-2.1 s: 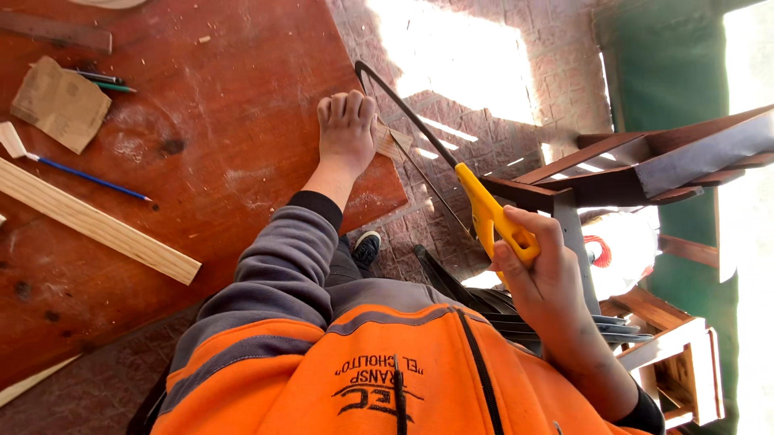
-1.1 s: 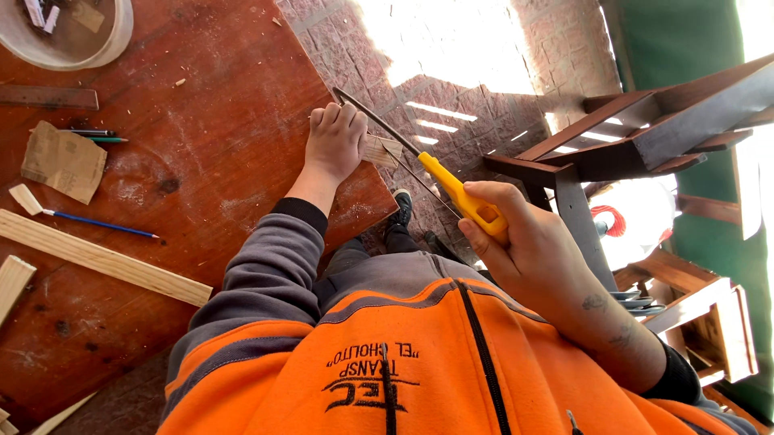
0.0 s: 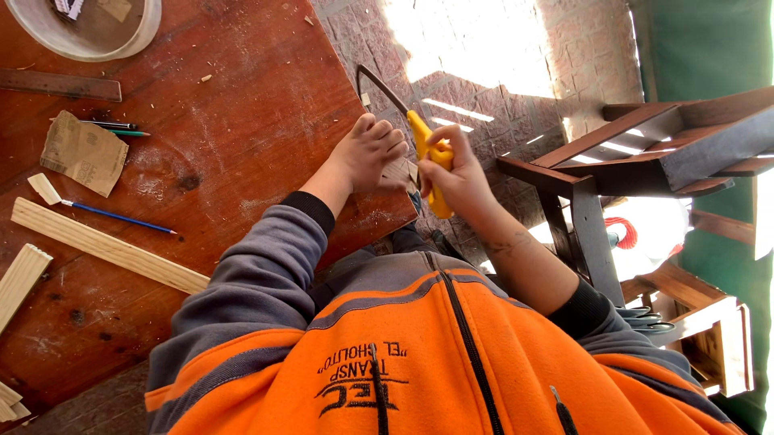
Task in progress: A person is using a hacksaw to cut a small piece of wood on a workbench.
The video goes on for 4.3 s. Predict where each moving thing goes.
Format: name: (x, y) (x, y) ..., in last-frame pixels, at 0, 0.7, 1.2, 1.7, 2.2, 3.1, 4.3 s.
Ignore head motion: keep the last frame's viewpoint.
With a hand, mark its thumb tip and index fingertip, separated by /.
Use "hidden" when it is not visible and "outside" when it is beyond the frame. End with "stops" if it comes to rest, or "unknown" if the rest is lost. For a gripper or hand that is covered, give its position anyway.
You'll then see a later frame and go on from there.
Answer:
hacksaw with yellow handle: (412, 120) (401, 125) (400, 132) (439, 193) (438, 193) (423, 160) (422, 162)
right hand: (423, 162)/(431, 142) (419, 178)/(423, 144) (420, 193)/(423, 159) (464, 256)/(466, 237) (462, 251)/(467, 233) (441, 217)/(447, 189) (440, 217)/(446, 195)

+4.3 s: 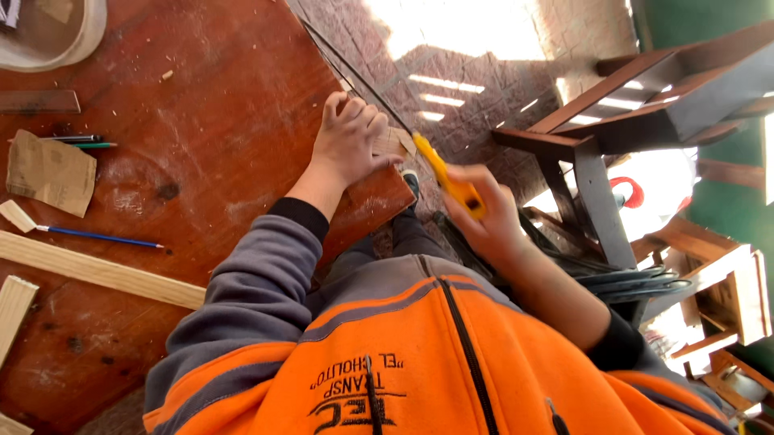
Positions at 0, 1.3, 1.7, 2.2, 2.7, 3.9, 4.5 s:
hacksaw with yellow handle: (417, 139) (430, 160) (432, 161) (432, 169) (420, 152) (386, 98) (382, 103)
left hand: (397, 163)/(374, 127) (398, 165)/(375, 130) (400, 165)/(375, 129) (399, 164)/(375, 130) (397, 165)/(373, 128) (386, 151)/(375, 128) (398, 165)/(370, 130)
right hand: (443, 197)/(446, 172) (455, 220)/(460, 196) (456, 223)/(461, 198) (451, 230)/(459, 206) (437, 211)/(444, 189) (395, 150)/(396, 114) (410, 157)/(408, 134)

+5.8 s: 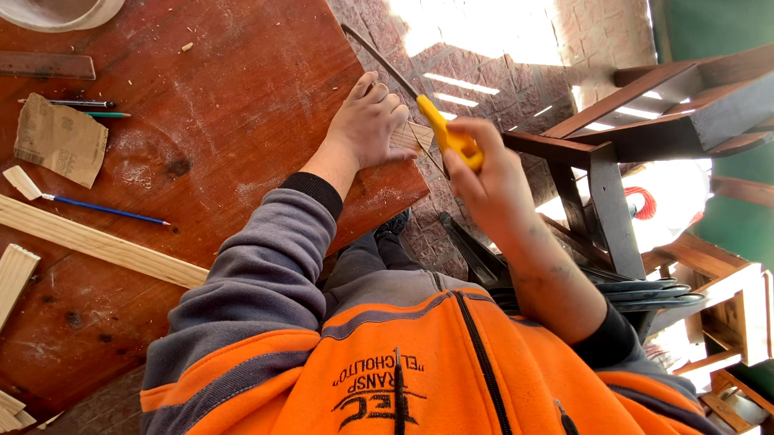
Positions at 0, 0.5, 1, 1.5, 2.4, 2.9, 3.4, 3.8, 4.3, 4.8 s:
hacksaw with yellow handle: (422, 103) (428, 105) (467, 144) (420, 109) (416, 106) (468, 104) (526, 122) (551, 134) (486, 160) (480, 187)
left hand: (420, 157)/(393, 119) (422, 155)/(391, 119) (420, 156)/(391, 119) (421, 156)/(390, 116) (417, 151)/(393, 115) (415, 154)/(391, 116) (417, 147)/(396, 110) (405, 146)/(395, 107) (411, 155)/(407, 121) (414, 157)/(410, 123)
right hand: (450, 156)/(448, 134) (462, 149)/(461, 130) (517, 214)/(515, 181) (446, 162)/(445, 147) (432, 166)/(439, 138) (484, 175)/(493, 147) (531, 192)/(542, 167) (549, 204)/(563, 178) (507, 230)/(514, 203) (504, 256)/(514, 225)

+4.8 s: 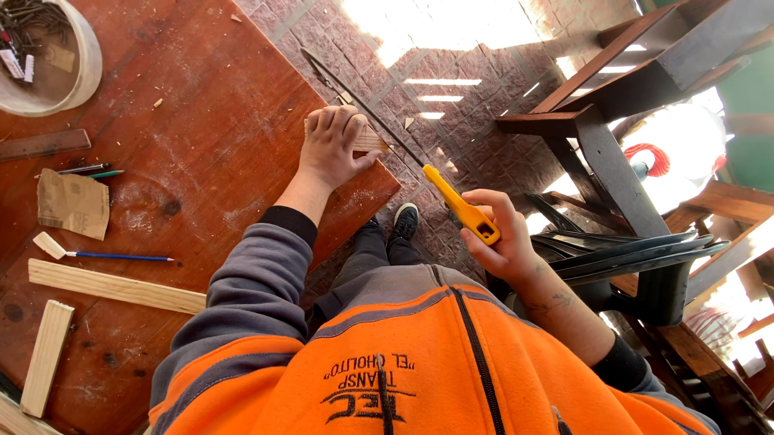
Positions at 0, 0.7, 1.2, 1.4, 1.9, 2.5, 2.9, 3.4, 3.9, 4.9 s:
hacksaw with yellow handle: (428, 170) (414, 166) (407, 156) (423, 166) (412, 137) (390, 129) (383, 134) (391, 127) (389, 132) (392, 143)
right hand: (465, 232)/(467, 200) (439, 213)/(430, 182) (437, 205)/(427, 174) (449, 213)/(440, 184) (440, 190)/(433, 158) (420, 187)/(409, 149) (413, 191)/(407, 152) (417, 188)/(415, 148) (420, 188)/(412, 144) (417, 197)/(413, 155)

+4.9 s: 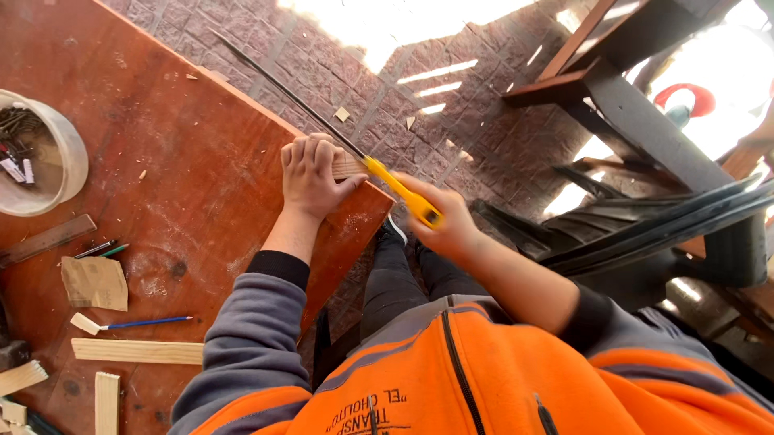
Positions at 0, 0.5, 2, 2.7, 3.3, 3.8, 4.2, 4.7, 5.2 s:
hacksaw with yellow handle: (368, 163) (356, 159) (385, 159) (381, 146) (407, 102) (416, 104) (427, 124) (427, 134) (425, 138)
short wood piece with angled end: (345, 164) (339, 171) (356, 163) (352, 156) (335, 166) (320, 160) (320, 150) (307, 131) (314, 148)
left hand: (365, 180)/(334, 159) (360, 182)/(327, 161) (375, 176)/(343, 154) (373, 166)/(339, 154) (325, 162)/(314, 144) (346, 176)/(302, 152) (319, 159)/(286, 135) (342, 173)/(335, 144) (326, 181)/(297, 156)
right hand: (409, 213)/(392, 171) (399, 214)/(384, 169) (457, 221)/(447, 179) (405, 163)/(408, 152) (440, 133)/(442, 117) (453, 141)/(455, 122) (457, 162)/(461, 141) (456, 176)/(461, 152) (449, 187)/(461, 149)

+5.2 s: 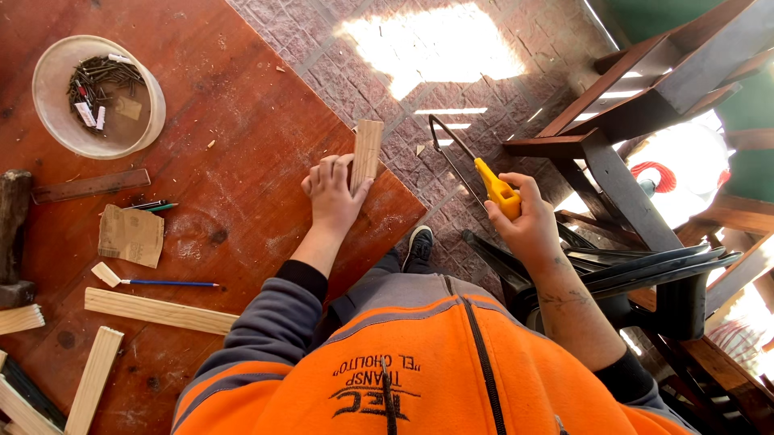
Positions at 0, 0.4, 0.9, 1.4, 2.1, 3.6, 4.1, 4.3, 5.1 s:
hacksaw with yellow handle: (478, 163) (501, 158) (541, 155) (516, 152) (513, 152) (484, 166) (496, 175) (504, 177) (502, 183)
short wood piece with angled end: (366, 153) (385, 149) (396, 153) (397, 160) (408, 150) (365, 174) (368, 169) (369, 171) (370, 177)
left hand: (370, 184)/(351, 157) (378, 180)/(377, 160) (388, 186)/(387, 158) (386, 210)/(387, 168) (372, 165)/(381, 162) (339, 209)/(342, 208) (346, 205)/(344, 215) (347, 208)/(346, 220) (345, 213)/(335, 222)
right hand: (490, 205)/(505, 177) (515, 207)/(525, 178) (558, 207)/(566, 204) (532, 203)/(532, 198) (521, 204)/(523, 202) (497, 211)/(498, 206) (511, 221)/(512, 218) (514, 222)/(516, 219) (515, 226)/(517, 223)

